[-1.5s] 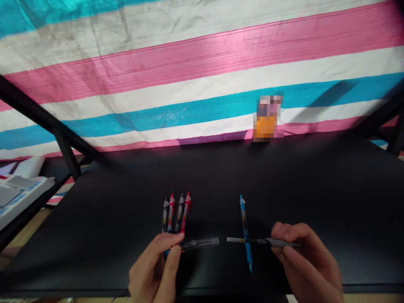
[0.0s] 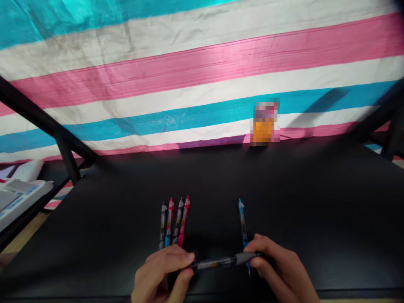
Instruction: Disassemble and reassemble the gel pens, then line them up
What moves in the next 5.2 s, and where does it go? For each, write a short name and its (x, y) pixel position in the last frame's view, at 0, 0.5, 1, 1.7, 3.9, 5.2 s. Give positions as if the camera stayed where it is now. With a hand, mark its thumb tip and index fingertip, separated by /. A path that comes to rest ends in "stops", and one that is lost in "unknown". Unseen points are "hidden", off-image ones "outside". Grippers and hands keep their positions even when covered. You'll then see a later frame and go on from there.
gel pen with gray grip: (221, 262) (219, 262) (221, 262) (224, 246) (221, 252) (202, 227)
left hand: (184, 262)/(190, 261) (183, 262)/(188, 263) (184, 262)/(190, 261) (188, 248)/(198, 245) (194, 246)/(193, 242) (188, 208)/(168, 194)
right hand: (248, 255)/(244, 262) (255, 259)/(252, 271) (254, 253)/(255, 276) (251, 247)/(243, 248) (258, 246)/(264, 277) (256, 248)/(247, 258)

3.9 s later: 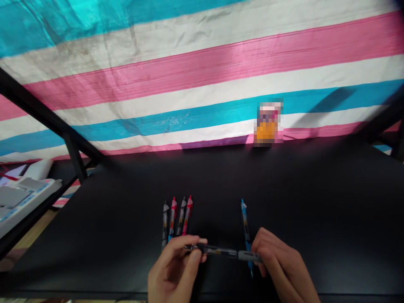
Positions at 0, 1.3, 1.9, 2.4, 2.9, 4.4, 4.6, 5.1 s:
gel pen with gray grip: (223, 252) (205, 227) (188, 211) (199, 224) (197, 222) (191, 224) stops
blue gel pen: (247, 234) (247, 234) (247, 234) (247, 234) (247, 234) (243, 222) (239, 243) (238, 249)
left hand: (197, 245)/(195, 241) (191, 208)/(171, 194) (188, 185)/(177, 170) (203, 200)/(195, 185) (202, 201)/(193, 189) (247, 251)/(249, 254) (246, 250)/(252, 255) (222, 260)/(235, 245)
right hand: (260, 246)/(266, 278) (259, 249)/(249, 258) (261, 245)/(250, 259) (261, 246)/(251, 260) (257, 248)/(252, 263) (282, 238)/(276, 253) (280, 239)/(272, 252) (258, 248)/(258, 272)

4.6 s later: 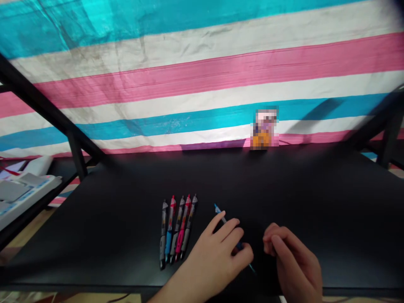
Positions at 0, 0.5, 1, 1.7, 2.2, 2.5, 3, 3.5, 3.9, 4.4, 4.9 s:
blue gel pen: (235, 239) (234, 243) (222, 241) (222, 239) (226, 241) (223, 240) (222, 240) (222, 240) (221, 241) (222, 239) (219, 236)
left hand: (241, 246)/(246, 251) (218, 251)/(231, 239) (189, 240)/(203, 233) (190, 234)/(204, 233) (186, 239)/(197, 240) (181, 236)/(192, 238) (181, 236)/(189, 237) (179, 236)/(189, 239) (180, 237)/(188, 241) (181, 240)/(187, 244) (174, 237)/(180, 240)
right hand: (272, 235)/(265, 247) (253, 243)/(251, 266) (247, 242)/(247, 264) (242, 244)/(238, 250) (257, 235)/(258, 265) (248, 243)/(248, 244) (257, 240)/(255, 259) (254, 240)/(253, 254) (253, 241)/(254, 258) (254, 239)/(254, 244) (279, 236)/(279, 238)

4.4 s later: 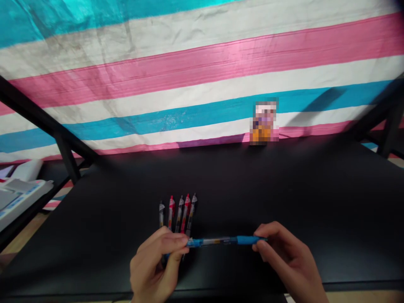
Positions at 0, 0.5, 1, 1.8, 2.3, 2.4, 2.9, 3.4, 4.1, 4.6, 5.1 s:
blue gel pen: (224, 241) (221, 239) (221, 239) (220, 248) (219, 243) (218, 244) (219, 242) (216, 236) (218, 242) (218, 244) (218, 233)
left hand: (181, 244)/(187, 248) (173, 242)/(179, 245) (174, 242)/(180, 246) (177, 244)/(183, 253) (178, 241)/(183, 249) (178, 240)/(183, 249) (178, 239)/(184, 248) (178, 238)/(183, 245) (175, 239)/(184, 249) (174, 242)/(184, 251) (207, 228)/(192, 209)
right hand: (257, 239)/(257, 243) (283, 235)/(283, 236) (284, 234)/(283, 238) (252, 248)/(247, 262) (254, 238)/(250, 258) (250, 243)/(243, 250) (250, 241)/(243, 245) (248, 242)/(245, 237) (252, 240)/(259, 264) (252, 240)/(259, 267) (245, 248)/(246, 261)

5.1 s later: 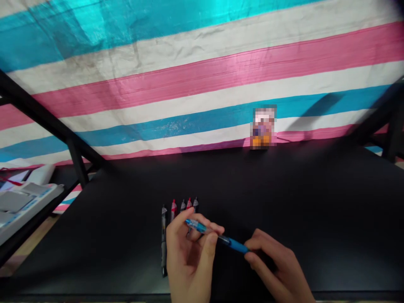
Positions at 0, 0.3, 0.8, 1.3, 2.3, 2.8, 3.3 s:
blue gel pen: (218, 237) (206, 220) (191, 201) (203, 221) (198, 216) (196, 230) (196, 231)
left hand: (207, 231)/(192, 212) (201, 212)/(183, 192) (192, 187)/(177, 171) (210, 202)/(199, 188) (206, 202)/(199, 185) (200, 211)/(205, 197) (190, 251)/(196, 221)
right hand: (245, 252)/(246, 265) (251, 248)/(243, 251) (253, 245)/(245, 253) (251, 243)/(244, 253) (252, 244)/(244, 254) (252, 245)/(245, 256) (253, 247)/(247, 260)

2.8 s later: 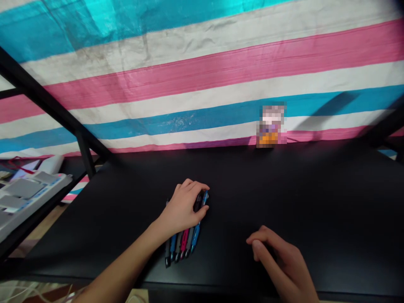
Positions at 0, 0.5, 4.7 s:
blue gel pen: (198, 224) (241, 231) (241, 231)
gel pen with gray grip: (168, 247) (168, 247) (202, 251)
left hand: (204, 206)/(209, 192) (193, 243)/(200, 215) (182, 264)/(206, 261)

